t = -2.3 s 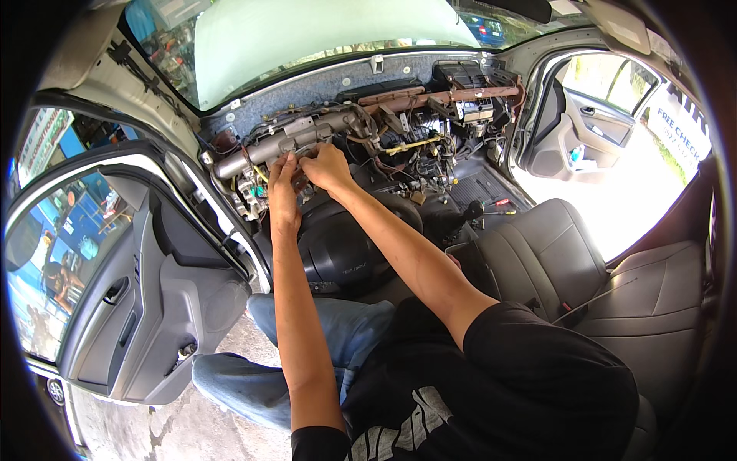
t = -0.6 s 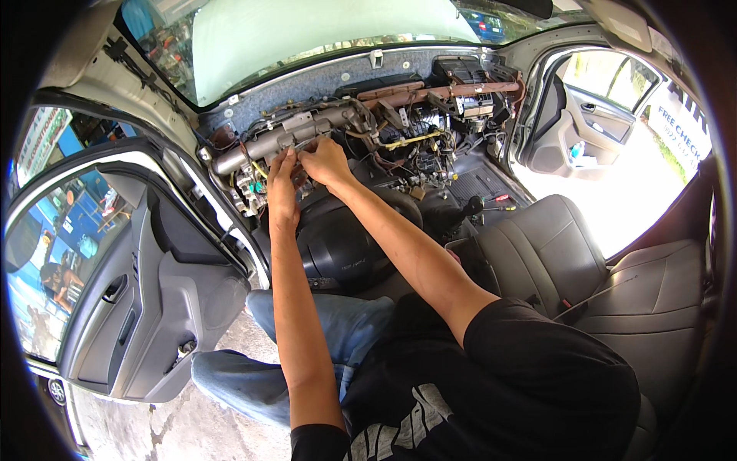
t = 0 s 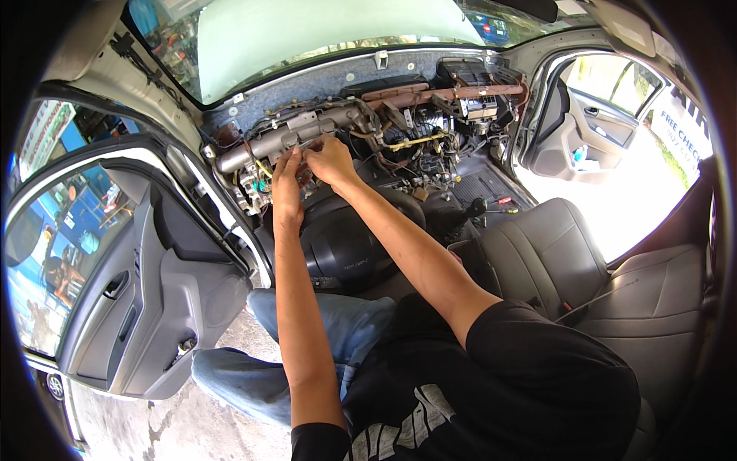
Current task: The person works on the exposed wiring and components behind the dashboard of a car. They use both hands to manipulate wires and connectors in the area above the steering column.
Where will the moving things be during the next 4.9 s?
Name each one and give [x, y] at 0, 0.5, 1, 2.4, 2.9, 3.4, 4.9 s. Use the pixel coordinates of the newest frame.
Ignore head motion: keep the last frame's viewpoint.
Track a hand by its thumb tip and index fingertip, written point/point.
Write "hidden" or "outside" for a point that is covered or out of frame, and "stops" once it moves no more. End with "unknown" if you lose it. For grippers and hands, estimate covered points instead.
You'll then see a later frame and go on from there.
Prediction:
thin wire bundle with connector: [305, 150] [305, 151] [305, 152] [307, 154] [309, 153] [323, 147] [324, 150]
left hand: [294, 149]/[302, 147] [295, 149]/[305, 148] [296, 149]/[304, 149] [300, 151]/[309, 157] [308, 152]/[314, 155] [319, 147]/[323, 159] [318, 152]/[321, 156]
right hand: [306, 151]/[313, 151] [301, 152]/[310, 155] [298, 151]/[308, 156] [311, 155]/[315, 156] [312, 154]/[320, 157] [323, 144]/[324, 152] [323, 146]/[329, 147]

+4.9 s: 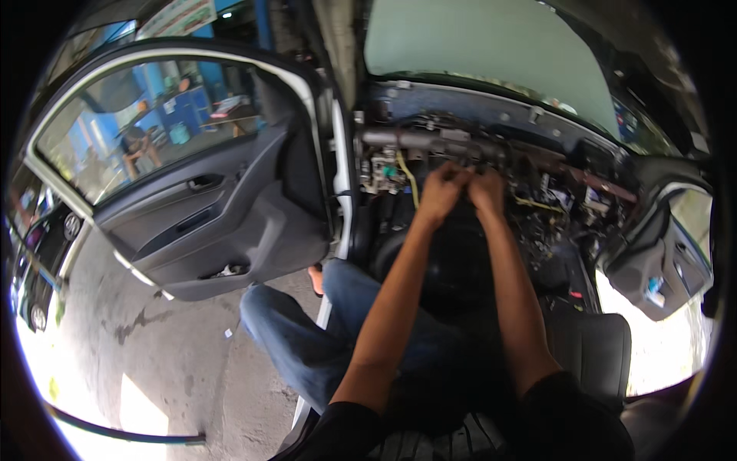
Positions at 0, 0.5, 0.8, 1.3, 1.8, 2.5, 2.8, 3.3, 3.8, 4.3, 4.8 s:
thin wire bundle with connector: [471, 173] [462, 168] [463, 167] [462, 168] [457, 165] [457, 165] [459, 164] [462, 166] [462, 166] [464, 167] [459, 163]
left hand: [470, 173]/[470, 177] [462, 165]/[459, 172] [461, 165]/[459, 173] [460, 165]/[461, 169] [454, 164]/[456, 169] [454, 162]/[458, 169] [454, 163]/[459, 169] [458, 165]/[463, 168] [461, 166]/[463, 167] [458, 165]/[460, 170] [455, 164]/[457, 169]
right hand: [470, 169]/[472, 171] [461, 167]/[463, 171] [461, 167]/[462, 171] [457, 163]/[462, 172] [454, 163]/[464, 167] [459, 163]/[457, 165] [457, 163]/[455, 163] [459, 162]/[459, 166] [461, 165]/[461, 168] [456, 160]/[461, 165] [455, 163]/[455, 163]

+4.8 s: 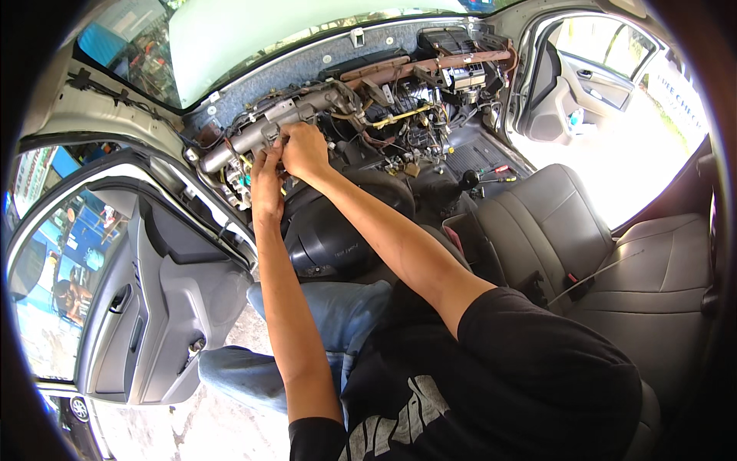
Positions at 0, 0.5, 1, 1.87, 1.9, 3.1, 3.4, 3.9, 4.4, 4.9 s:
right hand: [280, 141]/[281, 140] [283, 137]/[287, 136] [281, 140]/[293, 133] [288, 138]/[297, 136] [288, 138]/[297, 136] [297, 136]/[296, 134] [292, 137]/[288, 134] [286, 135]/[280, 127] [291, 130]/[287, 123] [289, 128]/[286, 122]

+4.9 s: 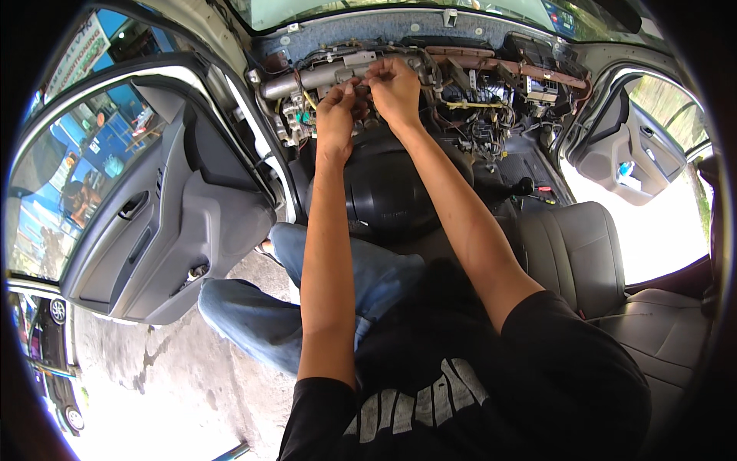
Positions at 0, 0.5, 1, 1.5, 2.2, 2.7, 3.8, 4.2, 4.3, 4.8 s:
left hand: [351, 85]/[360, 81] [353, 85]/[362, 80] [358, 85]/[366, 81] [364, 88]/[372, 81] [367, 89]/[372, 80] [360, 90]/[366, 82] [359, 85]/[366, 83] [364, 85]/[373, 85] stops
right hand: [373, 77]/[372, 70] [373, 76]/[371, 69] [375, 76]/[374, 69] [379, 78]/[379, 71] [379, 79]/[380, 72] [374, 79]/[375, 76] [364, 85]/[370, 83] [372, 85]/[375, 87] stops

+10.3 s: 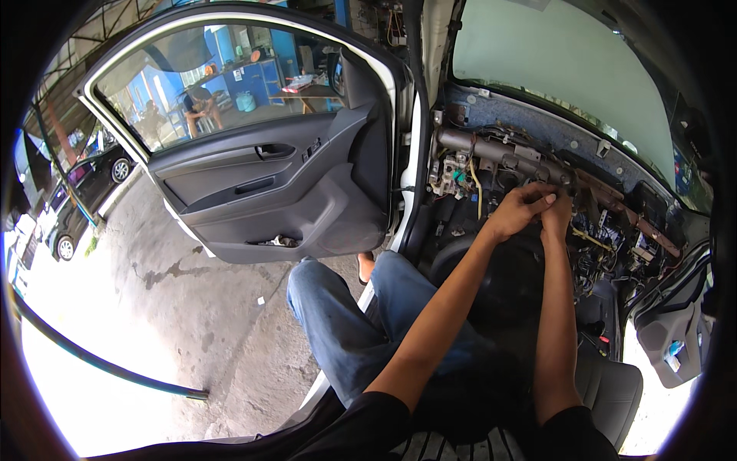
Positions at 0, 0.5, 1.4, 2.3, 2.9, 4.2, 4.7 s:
thin wire bundle with connector: [552, 195] [560, 196] [553, 188] [539, 195] [523, 189] [530, 186] [532, 186]
left hand: [552, 198]/[553, 190] [563, 204]/[557, 201] [550, 190]/[546, 186] [539, 191]/[536, 191] [522, 184]/[525, 198] [534, 182]/[536, 191] [536, 183]/[537, 193]
right hand: [543, 191]/[542, 187] [550, 186]/[547, 187] [547, 179]/[550, 184] [540, 191]/[543, 186] [521, 189]/[526, 187] [527, 184]/[528, 192] [526, 183]/[528, 193]

